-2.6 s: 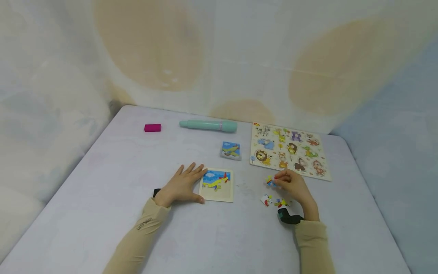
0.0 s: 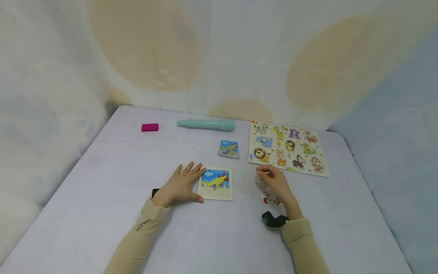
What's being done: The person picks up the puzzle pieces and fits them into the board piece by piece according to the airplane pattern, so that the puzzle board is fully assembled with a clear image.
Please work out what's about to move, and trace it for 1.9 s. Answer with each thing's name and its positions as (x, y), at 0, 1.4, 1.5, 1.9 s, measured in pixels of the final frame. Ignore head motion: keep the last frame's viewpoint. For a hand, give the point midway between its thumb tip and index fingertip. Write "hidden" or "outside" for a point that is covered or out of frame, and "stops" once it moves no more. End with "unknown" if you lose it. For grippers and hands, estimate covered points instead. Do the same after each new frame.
white corner puzzle piece with red patch: (266, 199) (271, 189) (272, 187) (264, 185)
right hand: (258, 170) (269, 187) (272, 184) (264, 182)

